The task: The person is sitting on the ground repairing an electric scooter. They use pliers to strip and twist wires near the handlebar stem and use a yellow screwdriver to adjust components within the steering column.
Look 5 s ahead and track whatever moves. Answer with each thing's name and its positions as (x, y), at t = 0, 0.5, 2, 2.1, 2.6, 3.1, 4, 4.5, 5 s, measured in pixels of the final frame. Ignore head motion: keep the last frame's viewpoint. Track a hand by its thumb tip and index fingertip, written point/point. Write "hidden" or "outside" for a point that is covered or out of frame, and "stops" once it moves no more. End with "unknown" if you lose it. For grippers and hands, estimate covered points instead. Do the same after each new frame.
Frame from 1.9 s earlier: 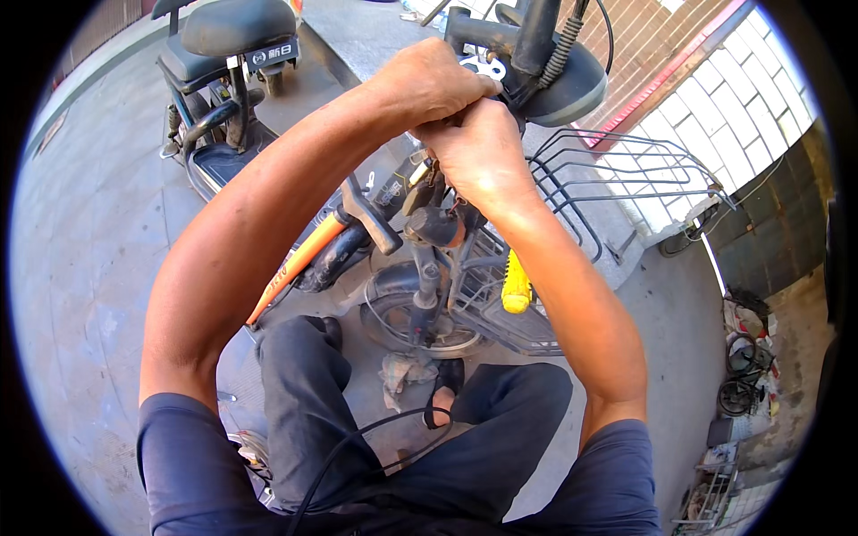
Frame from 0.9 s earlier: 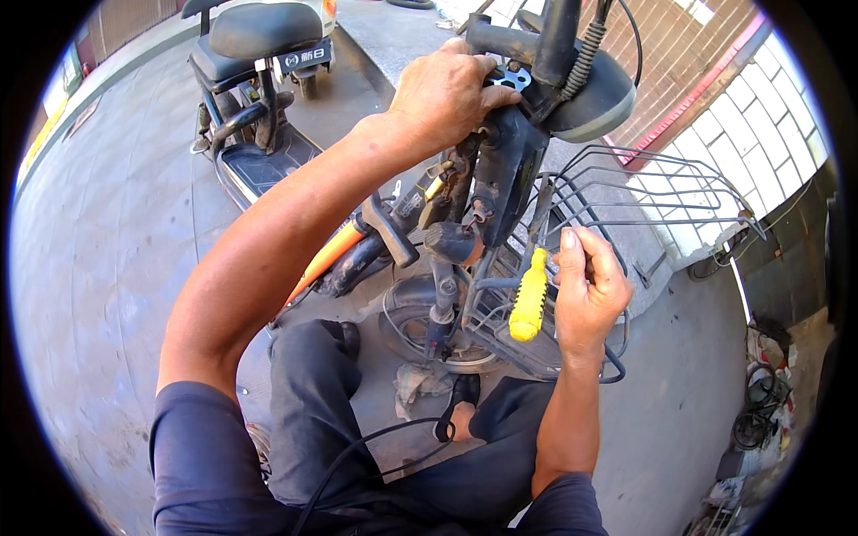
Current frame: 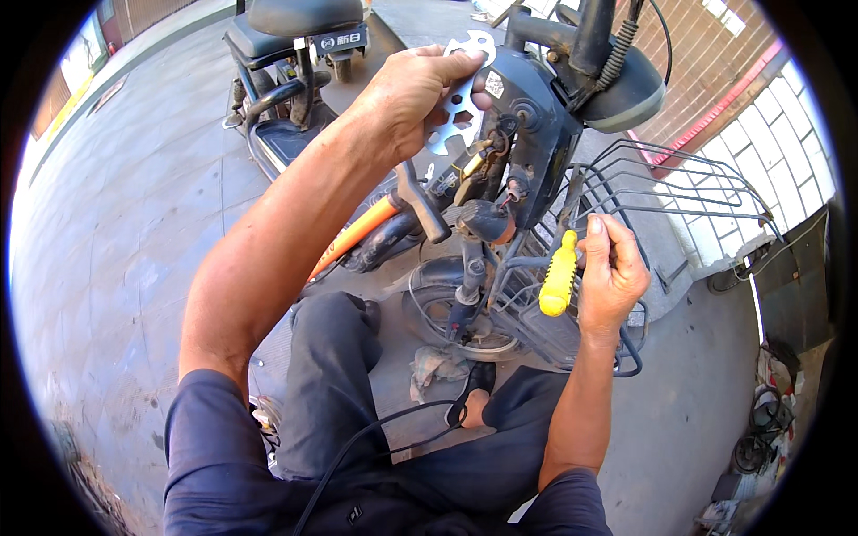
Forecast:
silver multi-hole flat wrench: (461, 94) (588, 137) (409, 172) (406, 178) (414, 171) (332, 216) (340, 208) stops
left hand: (480, 54)/(478, 71) (590, 129)/(596, 133) (401, 167)/(420, 180) (399, 176)/(417, 188) (412, 183)/(417, 184) (334, 230)/(336, 229) (356, 207)/(355, 200) (272, 268)/(270, 262) (256, 320)/(259, 320)
right hand: (593, 224)/(594, 220) (560, 242)/(588, 209) (615, 264)/(608, 265) (611, 267)/(602, 268) (628, 304)/(617, 296) (440, 344)/(439, 341) (432, 338)/(432, 341) (395, 316)/(398, 310) (314, 319)/(322, 295)

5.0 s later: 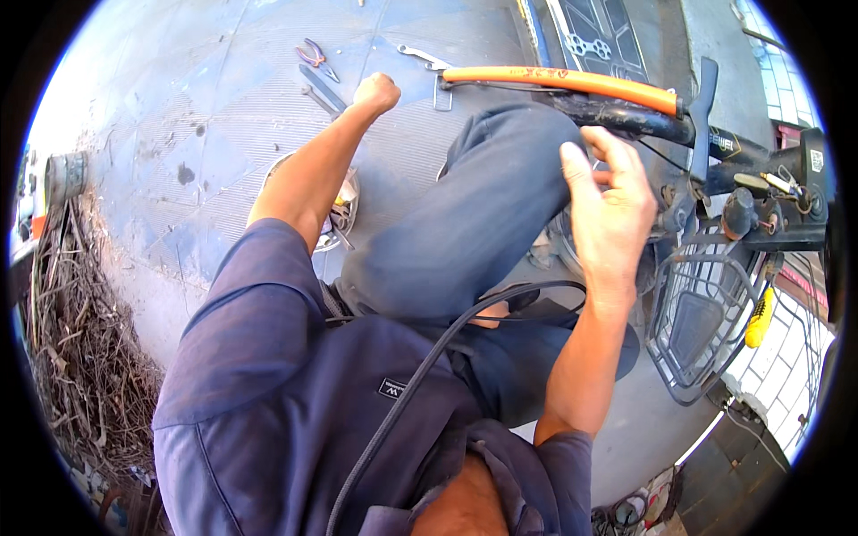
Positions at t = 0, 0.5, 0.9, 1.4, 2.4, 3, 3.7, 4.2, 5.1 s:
purple and orange needle-nose pliers: (318, 60) (318, 60) (318, 60) (318, 60) (437, 77) hidden hidden hidden hidden
left hand: (390, 89)/(391, 91) (356, 106)/(353, 101) (342, 92)/(335, 85) (360, 91)/(347, 86) (421, 90)/(413, 105) (788, 168)/(756, 180) unknown
right hand: (569, 155)/(591, 137) (546, 152)/(561, 133) (536, 138)/(547, 117) unknown

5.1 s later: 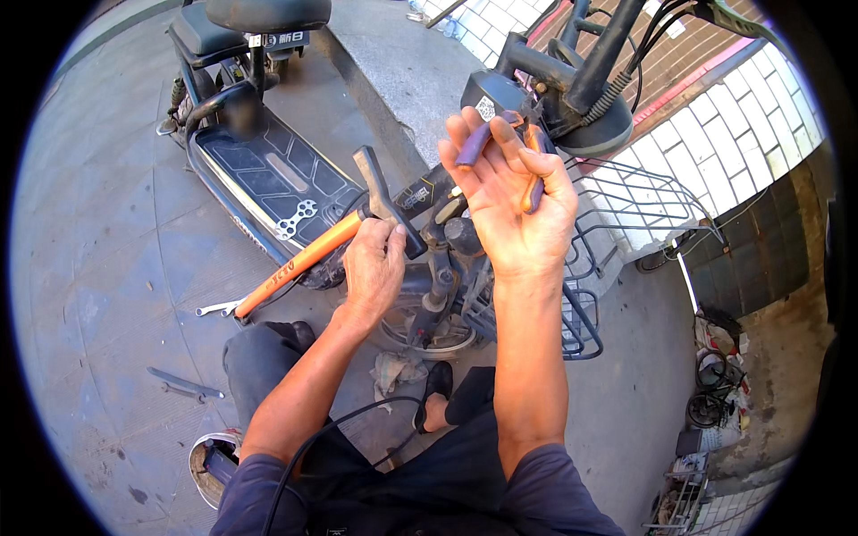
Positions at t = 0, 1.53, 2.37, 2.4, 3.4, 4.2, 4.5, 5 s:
purple and orange needle-nose pliers: (516, 130) (523, 124) (526, 123) (526, 123) (524, 127) (534, 143) (507, 142) (512, 143)
left hand: (400, 230)/(396, 234) (395, 232)/(392, 240) (397, 232)/(392, 242) (397, 232)/(392, 242) (399, 239)/(395, 245) (484, 161)/(449, 138) (503, 179)/(486, 141) (497, 161)/(502, 156)
right hand: (530, 151)/(498, 119) (544, 151)/(518, 126) (561, 120)/(517, 107) (561, 119)/(517, 108) (545, 121)/(515, 113) (523, 151)/(506, 126) (509, 161)/(491, 134) (520, 175)/(503, 138)

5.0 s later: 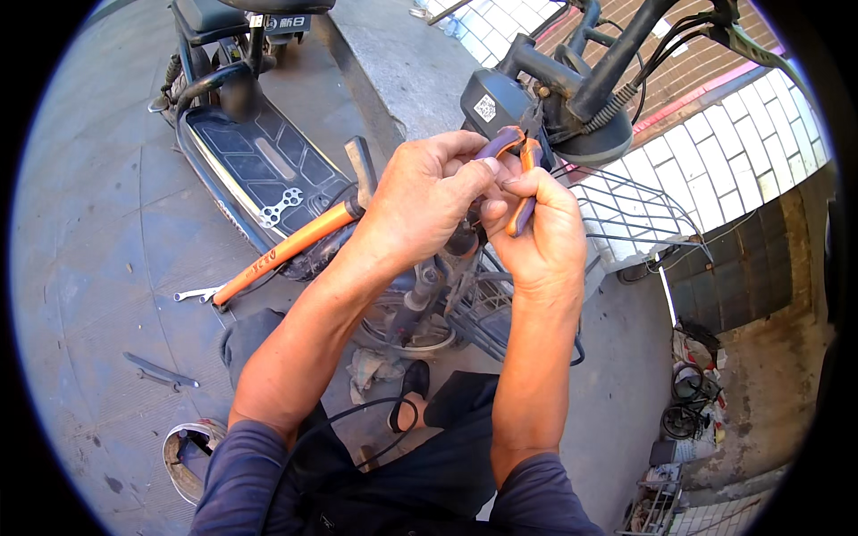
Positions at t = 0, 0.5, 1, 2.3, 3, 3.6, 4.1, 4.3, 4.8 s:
purple and orange needle-nose pliers: (520, 145) (532, 134) (530, 135) (531, 137) (529, 133) stops
left hand: (498, 162)/(501, 158) (490, 150)/(488, 136) (491, 148)/(485, 135) (506, 162)/(499, 136) (493, 154)/(491, 128) stops
right hand: (518, 178)/(503, 139) (530, 161)/(511, 127) (531, 155)/(504, 128) (535, 158)/(514, 133) (533, 149)/(505, 123) stops

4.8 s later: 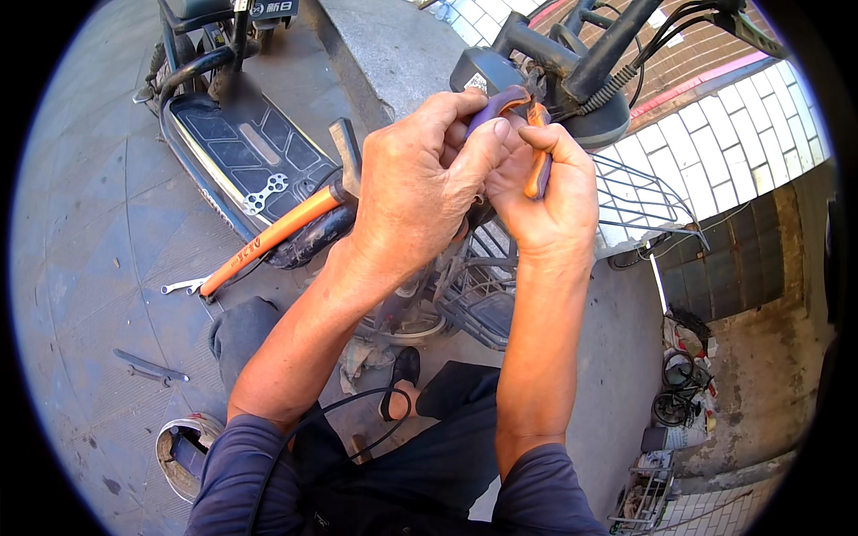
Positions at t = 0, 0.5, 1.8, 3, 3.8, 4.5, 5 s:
purple and orange needle-nose pliers: (527, 109) (524, 109) (534, 100) (529, 99) (513, 101) (499, 105) (484, 124)
left hand: (491, 130)/(480, 104) (500, 131)/(490, 106) (361, 141)/(365, 154) (352, 150)/(353, 163) (419, 151)/(412, 139) (394, 149)/(394, 149) (480, 191)/(448, 133)
right hand: (534, 125)/(497, 98) (550, 118)/(510, 92) (570, 96)/(538, 80) (553, 98)/(532, 76) (535, 91)/(498, 76) (521, 109)/(496, 90) (505, 123)/(471, 109)

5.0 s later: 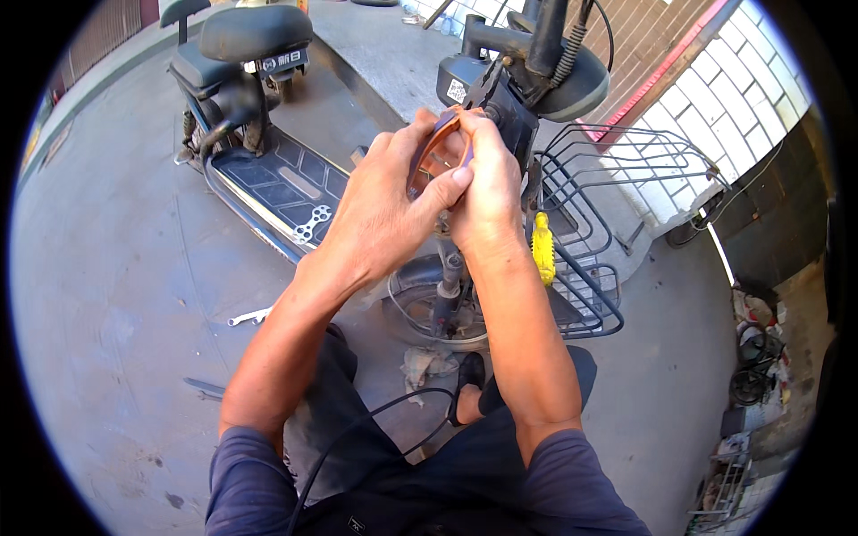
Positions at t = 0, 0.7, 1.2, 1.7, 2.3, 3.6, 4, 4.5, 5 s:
purple and orange needle-nose pliers: (456, 121) (453, 111) (451, 94) (447, 91) (454, 89) (459, 82) (471, 82) (476, 79) (480, 81)
left hand: (459, 177)/(429, 137) (434, 147)/(412, 135) (436, 117)/(407, 107) (440, 113)/(403, 119) (463, 98)/(427, 100) (469, 87)/(434, 88) (480, 73)/(448, 85) (479, 64)/(463, 89) (472, 64)/(471, 94)
right hand: (472, 115)/(448, 112) (457, 242)/(449, 215) (422, 328)/(415, 322) (423, 319)/(412, 321) (425, 318)/(414, 317) (420, 338)/(410, 334) (414, 344)/(405, 341) (416, 349)/(405, 346) (408, 346)/(398, 348)

